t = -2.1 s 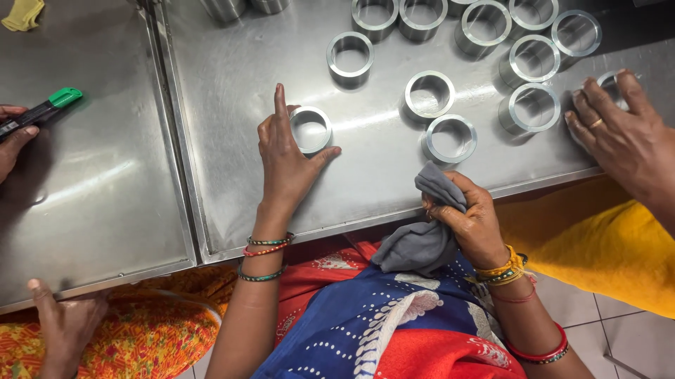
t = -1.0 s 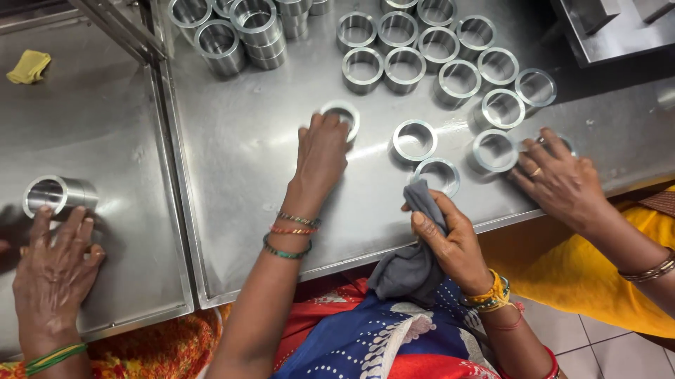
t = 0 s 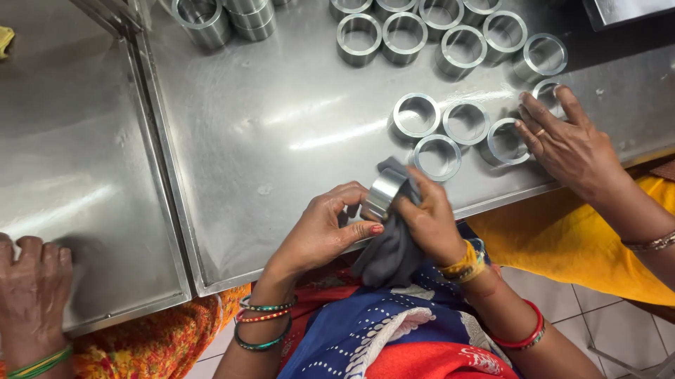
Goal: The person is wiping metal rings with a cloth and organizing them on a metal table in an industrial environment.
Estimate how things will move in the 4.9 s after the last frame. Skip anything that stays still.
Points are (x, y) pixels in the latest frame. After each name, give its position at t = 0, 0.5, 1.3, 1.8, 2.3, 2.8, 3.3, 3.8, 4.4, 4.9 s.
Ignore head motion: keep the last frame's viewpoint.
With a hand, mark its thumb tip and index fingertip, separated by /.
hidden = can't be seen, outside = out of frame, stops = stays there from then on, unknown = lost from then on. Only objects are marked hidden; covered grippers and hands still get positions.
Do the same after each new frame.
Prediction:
grey cloth: (392, 242) (411, 230) (400, 226) (392, 241) (405, 259) (411, 253) (408, 252) (410, 251) (412, 249) (374, 248)
shiny steel ring: (386, 192) (377, 178) (366, 168) (347, 187) (309, 183) (277, 172) (271, 171) (112, 171) (20, 204) (20, 204)
shiny steel ring: (416, 117) (416, 117) (416, 117) (416, 117) (416, 117) (416, 117) (416, 117) (416, 117) (336, 120) (349, 186)
left hand: (385, 231)/(381, 215) (363, 186)/(370, 144) (368, 178)/(368, 131) (329, 148)/(361, 129) (328, 171)/(323, 103) (306, 190)/(268, 119) (313, 184)/(246, 117) (164, 167)/(53, 133) (329, 154)/(340, 130) (346, 194)/(346, 187)
right hand: (394, 198)/(384, 169) (398, 199)/(411, 162) (388, 190)/(401, 155) (390, 194)/(364, 173) (416, 240)/(403, 218) (422, 224)/(415, 204) (419, 221)/(412, 202) (422, 222)/(417, 202) (418, 213)/(417, 181) (378, 196)/(369, 172)

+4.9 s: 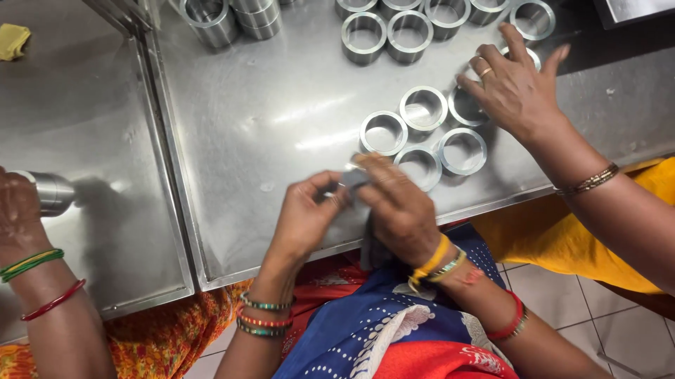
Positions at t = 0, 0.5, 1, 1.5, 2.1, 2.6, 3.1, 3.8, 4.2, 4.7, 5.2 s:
grey cloth: (378, 244) (381, 233) (403, 226) (387, 215) (387, 213) (384, 217) (362, 239) (412, 251) (419, 237) (382, 241) (396, 247)
shiny steel ring: (353, 181) (365, 200) (332, 188) (317, 172) (325, 162) (329, 163) (315, 185) (322, 197) (307, 207) stops
shiny steel ring: (383, 135) (383, 135) (383, 135) (383, 135) (383, 135) (383, 135) (383, 135) (383, 135) (373, 147) (380, 191) (401, 191)
left hand: (350, 190)/(350, 183) (381, 226)/(382, 216) (357, 206)/(354, 184) (345, 183)/(346, 133) (347, 177)/(341, 124) (342, 167)/(336, 120) (350, 186)/(343, 106) (352, 211)/(335, 162) (366, 179)/(378, 155) (377, 208)/(372, 196) (398, 228)/(396, 206)
right hand: (382, 192)/(372, 167) (388, 200)/(373, 168) (386, 204)/(391, 165) (373, 187)/(384, 150) (371, 180)/(383, 143) (368, 187)/(381, 156) (371, 246)/(351, 218) (426, 232)/(415, 208) (422, 206)/(421, 173) (384, 185)/(379, 160) (404, 197)/(391, 168)

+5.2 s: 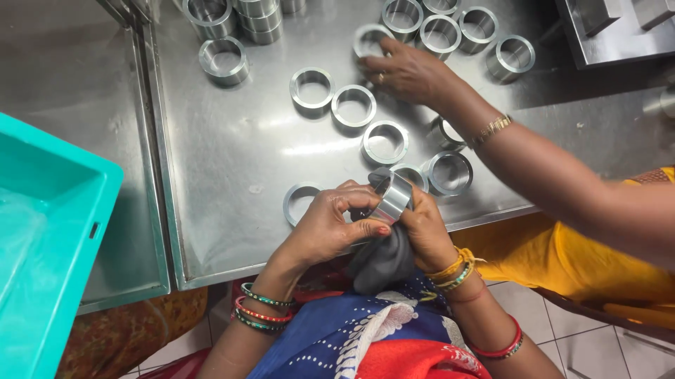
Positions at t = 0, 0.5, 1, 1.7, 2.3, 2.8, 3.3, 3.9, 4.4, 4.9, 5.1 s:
grey cloth: (382, 253) (397, 233) (376, 239) (393, 263) (400, 256) (402, 255) (400, 251) (382, 246) (394, 241) (426, 226) (412, 226)
shiny steel ring: (392, 198) (379, 172) (357, 178) (321, 170) (309, 144) (274, 144) (273, 146) (285, 188) stops
shiny steel ring: (312, 91) (312, 91) (312, 91) (312, 91) (312, 91) (312, 91) (312, 91) (364, 170) (393, 196) (396, 180) (388, 170)
left hand: (388, 233)/(386, 212) (372, 182)/(374, 146) (345, 150)/(367, 126) (316, 168)/(338, 96) (274, 121)/(330, 127) (302, 142)/(265, 116) (312, 147)/(295, 138) (358, 182)/(357, 167) (395, 226)/(393, 211) (384, 199)/(381, 170) (375, 178)/(378, 150)
right hand: (392, 204)/(382, 176) (395, 203)/(408, 167) (385, 201)/(370, 178) (413, 250)/(397, 223) (416, 238)/(409, 209) (417, 236)/(410, 208) (405, 227)/(401, 197) (383, 187)/(381, 162) (400, 201)/(392, 165) (412, 199)/(420, 160) (400, 198)/(413, 161)

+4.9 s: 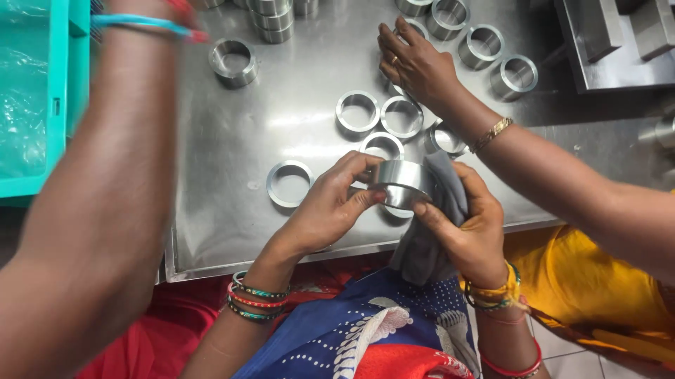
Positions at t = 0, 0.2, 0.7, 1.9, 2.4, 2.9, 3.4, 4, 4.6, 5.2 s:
grey cloth: (427, 232) (413, 230) (382, 242) (408, 269) (416, 262) (423, 249) (452, 248) (395, 253) (408, 257) (420, 241)
shiny steel ring: (401, 183) (392, 173) (370, 176) (340, 152) (212, 203) (263, 217) stops
shiny steel ring: (398, 207) (398, 207) (398, 207) (398, 207) (398, 207) (398, 207) (390, 193) (401, 220) (422, 210) (401, 189)
left hand: (387, 201)/(386, 172) (380, 180)/(385, 153) (351, 148)/(377, 127) (302, 127)/(363, 141) (245, 193)/(212, 176) (211, 166)/(213, 158) (389, 216)/(393, 206) (400, 243)/(398, 232) (409, 243)/(406, 227) (387, 197)/(395, 160)
right hand: (415, 204)/(426, 166) (404, 201)/(419, 166) (391, 208)/(383, 180) (422, 250)/(417, 212) (428, 243)/(424, 208) (422, 235)/(426, 188) (457, 222)/(464, 191) (412, 222)/(399, 183) (409, 220)/(398, 189) (411, 215)/(423, 183)

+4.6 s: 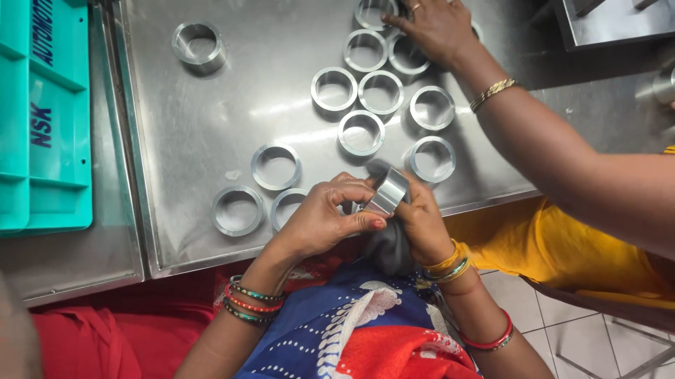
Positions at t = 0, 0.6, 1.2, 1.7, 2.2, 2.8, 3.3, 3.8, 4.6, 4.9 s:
grey cloth: (388, 240) (397, 223) (386, 218) (404, 222) (409, 218) (390, 237) (403, 220) (412, 203) (409, 200) (404, 199)
shiny steel ring: (388, 193) (366, 171) (364, 153) (251, 53) (241, 24) (241, 24) (241, 24) (241, 24) hidden hidden
shiny steel ring: (361, 134) (361, 134) (361, 134) (361, 134) (349, 144) (390, 192) (397, 174) (388, 141) (382, 135) (381, 129)
left hand: (384, 227)/(382, 210) (362, 180)/(368, 141) (359, 141)/(362, 109) (277, 73)/(257, 38) (353, 172)/(359, 163) (390, 216)/(393, 202) (389, 204)/(386, 181) (369, 158)/(379, 107) (370, 149)/(376, 102) (376, 148)/(383, 118)
right hand: (388, 203)/(376, 172) (386, 197)/(398, 164) (374, 185)/(391, 159) (404, 185)/(413, 166) (413, 184)/(427, 147) (388, 192)/(385, 159) (412, 179)/(411, 146) (403, 168)/(419, 133) (394, 163)/(415, 121) (390, 163)/(409, 120)

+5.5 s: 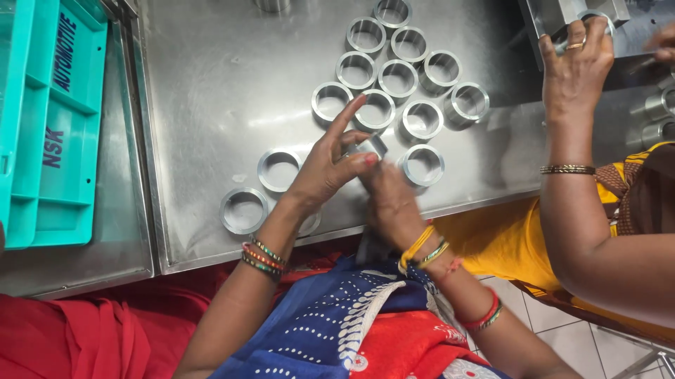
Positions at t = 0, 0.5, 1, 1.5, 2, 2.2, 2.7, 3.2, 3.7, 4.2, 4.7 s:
grey cloth: (373, 240) (407, 245) (420, 237) (442, 205) (396, 220) (390, 239) (419, 205) (415, 198) (410, 196) (405, 206) (413, 209)
shiny steel ring: (367, 151) (345, 160) (331, 164) (318, 167) stops
shiny steel ring: (423, 165) (423, 165) (423, 165) (393, 163) (400, 182) (402, 182) (397, 148) (390, 137) (393, 131) (271, 101) (241, 47)
left hand: (367, 151)/(363, 100) (328, 165)/(374, 98) (344, 189)/(347, 149) (389, 190)/(391, 178) (401, 212)/(400, 201) (400, 215)/(394, 201) (384, 163)/(390, 129) (375, 150)/(382, 104) (378, 138)/(384, 102) (294, 116)/(267, 77) (333, 131)/(336, 125)
right hand: (378, 202)/(359, 162) (411, 232)/(403, 205) (424, 219)/(416, 191) (442, 190)/(447, 156) (404, 195)/(393, 163) (402, 196)/(389, 166) (413, 174)/(424, 141) (405, 163)/(420, 126) (401, 160)/(417, 126) (401, 163)/(416, 138) (415, 168)/(431, 135)

